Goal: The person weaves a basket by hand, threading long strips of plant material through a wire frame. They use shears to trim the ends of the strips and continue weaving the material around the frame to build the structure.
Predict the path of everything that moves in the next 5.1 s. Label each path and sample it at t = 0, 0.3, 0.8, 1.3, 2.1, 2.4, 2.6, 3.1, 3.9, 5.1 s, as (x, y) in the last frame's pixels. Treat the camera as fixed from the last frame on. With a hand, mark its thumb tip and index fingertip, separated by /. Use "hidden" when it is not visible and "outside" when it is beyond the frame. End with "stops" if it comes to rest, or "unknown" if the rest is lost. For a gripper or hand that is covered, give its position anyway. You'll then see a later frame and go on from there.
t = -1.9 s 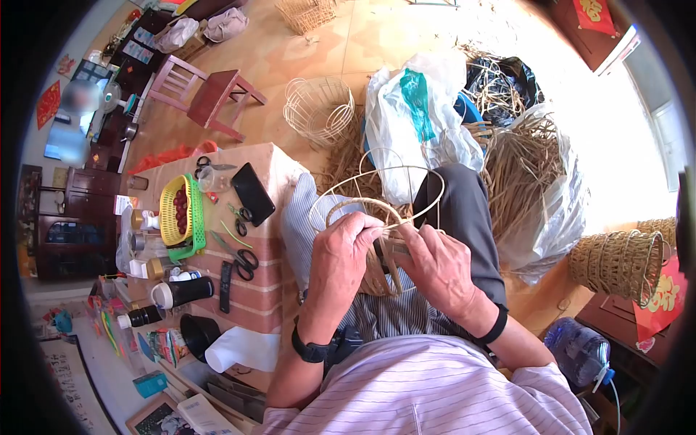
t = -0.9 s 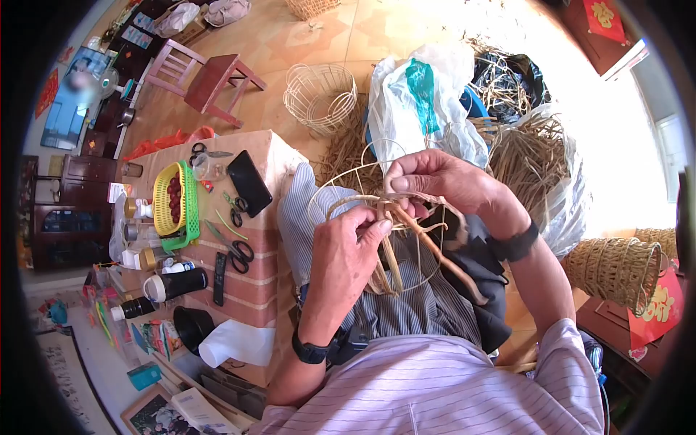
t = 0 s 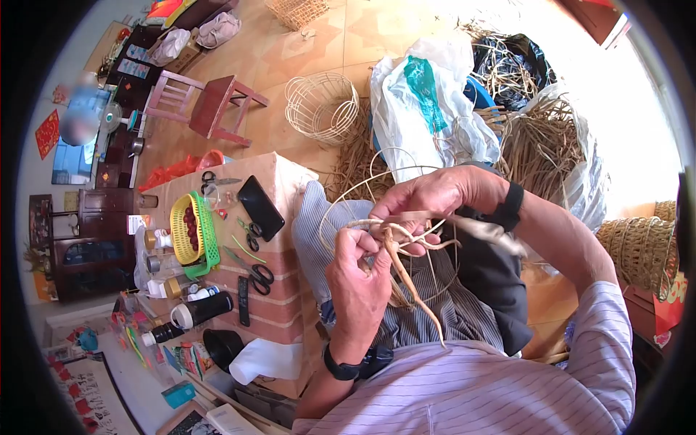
wire basket frame with woven strips: (389, 234) (392, 238) (391, 247) (379, 238) (384, 241) (387, 237) (388, 237) (391, 235) (419, 234) (428, 225)
tan plant strip: (468, 225) (454, 251) (438, 229) (407, 220) (415, 256) (415, 247) (414, 253) (412, 264) (470, 280) (473, 282)
left hand: (394, 241)/(371, 247) (395, 240)/(374, 241) (394, 243)/(389, 239) (395, 245)/(392, 236) (403, 250)/(399, 242) (401, 252)/(400, 238) (401, 260)/(398, 244) (395, 252)/(393, 249) (393, 247)/(385, 248) (396, 241)/(386, 244)
right hand: (398, 245)/(380, 253) (400, 237)/(383, 248) (390, 252)/(386, 245) (393, 210)/(388, 212) (423, 253)/(424, 243) (403, 281)/(414, 266) (414, 277)/(424, 274) (438, 292)/(430, 283) (545, 238)/(542, 237) (486, 304)/(484, 303)

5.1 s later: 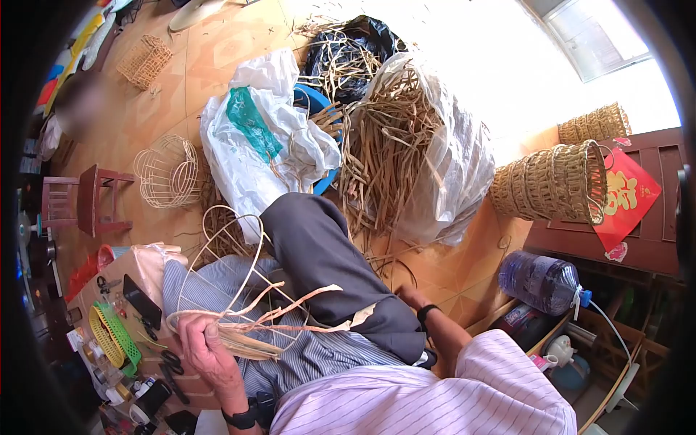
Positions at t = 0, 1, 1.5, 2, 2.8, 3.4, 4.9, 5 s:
wire basket frame with woven strips: (239, 291) (205, 321) (206, 324) (201, 325) (201, 327) (205, 325) (191, 347) (194, 339)
long pale plant strip: (405, 272) (246, 312) (241, 317) (229, 319) (229, 319) (254, 301) (233, 279) (224, 262)
left hand: (210, 322)/(209, 324) (215, 338)/(207, 330) (218, 339)/(209, 328) (219, 338)/(208, 327) (221, 340)/(209, 326) (217, 333)/(210, 325) (210, 329)/(204, 324) (212, 327)/(203, 319)
right hand: (395, 299)/(393, 299) (259, 327)/(247, 318) (262, 326)/(264, 320) (234, 336)/(220, 330) (228, 335)/(222, 335) (251, 341)/(239, 333) (190, 339)/(176, 334) (184, 325)/(172, 320)

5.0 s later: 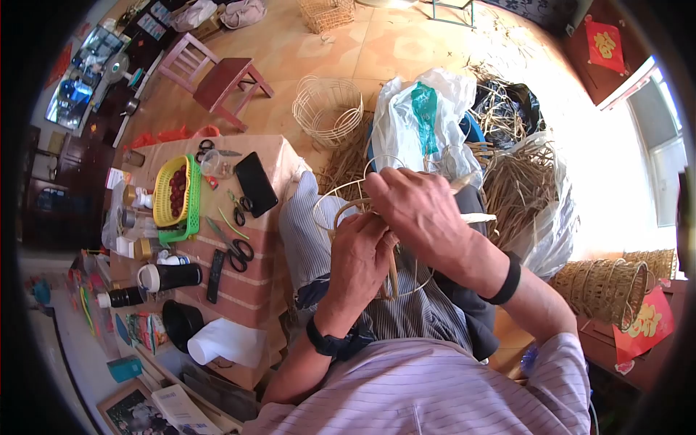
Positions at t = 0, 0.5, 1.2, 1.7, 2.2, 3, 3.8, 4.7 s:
long pale plant strip: (462, 185) (435, 222) (428, 225) (433, 224) (428, 223) (428, 232) (429, 152) (396, 184)
right hand: (385, 209)/(388, 197) (398, 211)/(377, 208) (389, 216)/(384, 211) (390, 211)/(387, 209) (406, 235)/(409, 225) (443, 245)/(448, 238) (366, 229)/(361, 217) (390, 212)/(376, 207)

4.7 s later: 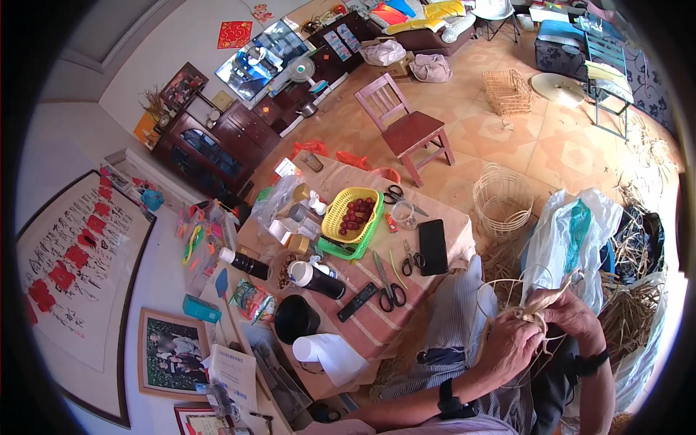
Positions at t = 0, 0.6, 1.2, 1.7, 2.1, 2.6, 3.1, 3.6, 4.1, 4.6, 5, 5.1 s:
long pale plant strip: (549, 299) (546, 314) (545, 320) (540, 335) (542, 336) (538, 342) (542, 343) (531, 348) (538, 344) (524, 340) stops
left hand: (541, 334)/(540, 329) (542, 335)/(541, 327) (542, 333)/(540, 330) (535, 340)/(535, 331) (532, 341)/(534, 330) (533, 341)/(533, 331) (528, 346)/(534, 331) (543, 333)/(539, 322) (543, 309)/(541, 304) (545, 300)/(541, 300) stops
right hand: (537, 319)/(528, 311) (554, 297)/(553, 294) (545, 326)/(541, 316) (536, 338)/(530, 337) (543, 325)/(542, 317) (525, 356)/(538, 351) (551, 345)/(540, 361) (536, 366)/(537, 348) (508, 388)/(516, 370) (515, 380)/(517, 369) (521, 383)/(529, 366) (526, 386)/(535, 369)

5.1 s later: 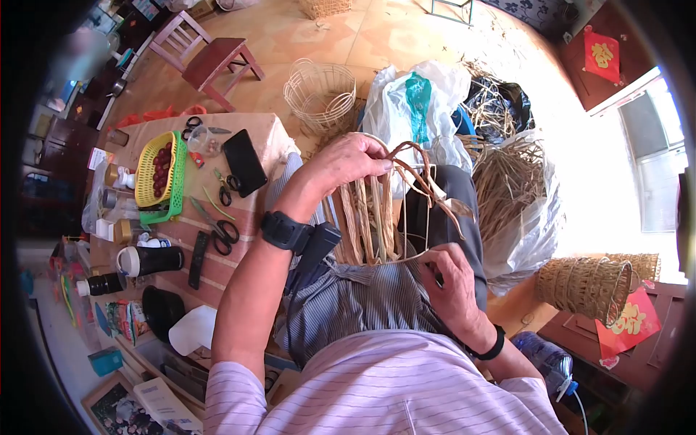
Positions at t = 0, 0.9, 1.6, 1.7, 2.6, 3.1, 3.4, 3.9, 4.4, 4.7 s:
wire basket frame with woven strips: (383, 209) (384, 207) (384, 215) (385, 213) (380, 206) (381, 212) (379, 212) (382, 223) (385, 208) (392, 199)
long pale plant strip: (388, 217) (391, 234) (399, 256) (403, 257) (402, 227) (400, 226) (400, 227) (365, 178) (304, 178) (322, 184)
left hand: (391, 169)/(387, 170) (391, 166)/(385, 166) (395, 202)/(390, 195) (398, 214)/(393, 209) (395, 210)/(390, 199) (393, 218)/(389, 202) (398, 212)/(389, 197) (390, 211)/(384, 200) (397, 212)/(392, 202) (405, 214)/(398, 203)
right hand: (423, 272)/(423, 250) (389, 290)/(392, 301) (403, 287)/(400, 312) (412, 258)/(404, 287) (402, 266)/(405, 259) (415, 197)/(421, 195) (406, 202)/(413, 194) (382, 175)/(382, 167) (397, 176)/(420, 160) (424, 215)/(432, 202)

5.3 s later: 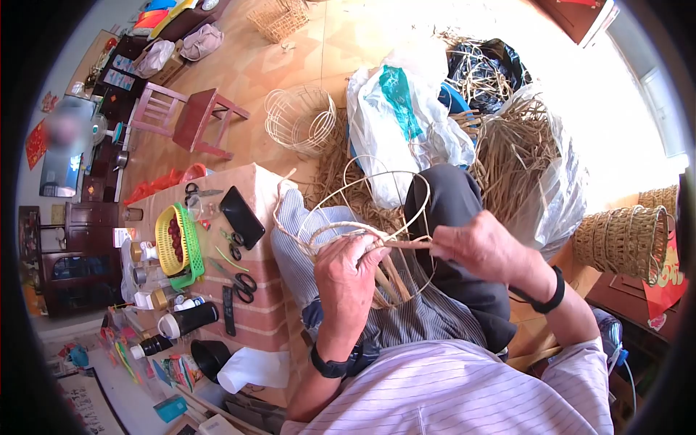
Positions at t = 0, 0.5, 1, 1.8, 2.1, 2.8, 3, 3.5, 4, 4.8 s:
wire basket frame with woven strips: (367, 232) (368, 232) (366, 237) (363, 233) (361, 228) (363, 239) (365, 237) (358, 239) (355, 247) (362, 246)
long pale plant strip: (285, 226) (276, 234) (284, 207) (294, 242) hidden hidden hidden hidden hidden hidden
left hand: (384, 249)/(375, 238) (380, 248)/(372, 240) (380, 244)/(378, 233) (381, 246)/(369, 245) (381, 243)/(371, 244) (384, 247)/(374, 247) (383, 243)/(373, 239) (385, 249)/(380, 240) (390, 239)/(377, 238) (243, 263)/(228, 253)
right hand: (436, 253)/(450, 249) (449, 200)/(452, 183) (400, 267)/(398, 245) (391, 268)/(401, 262) (404, 284)/(406, 281) (375, 170)/(379, 162) (391, 217)/(388, 209) (393, 269)/(401, 256) (400, 259)/(405, 260) (446, 251)/(460, 262)

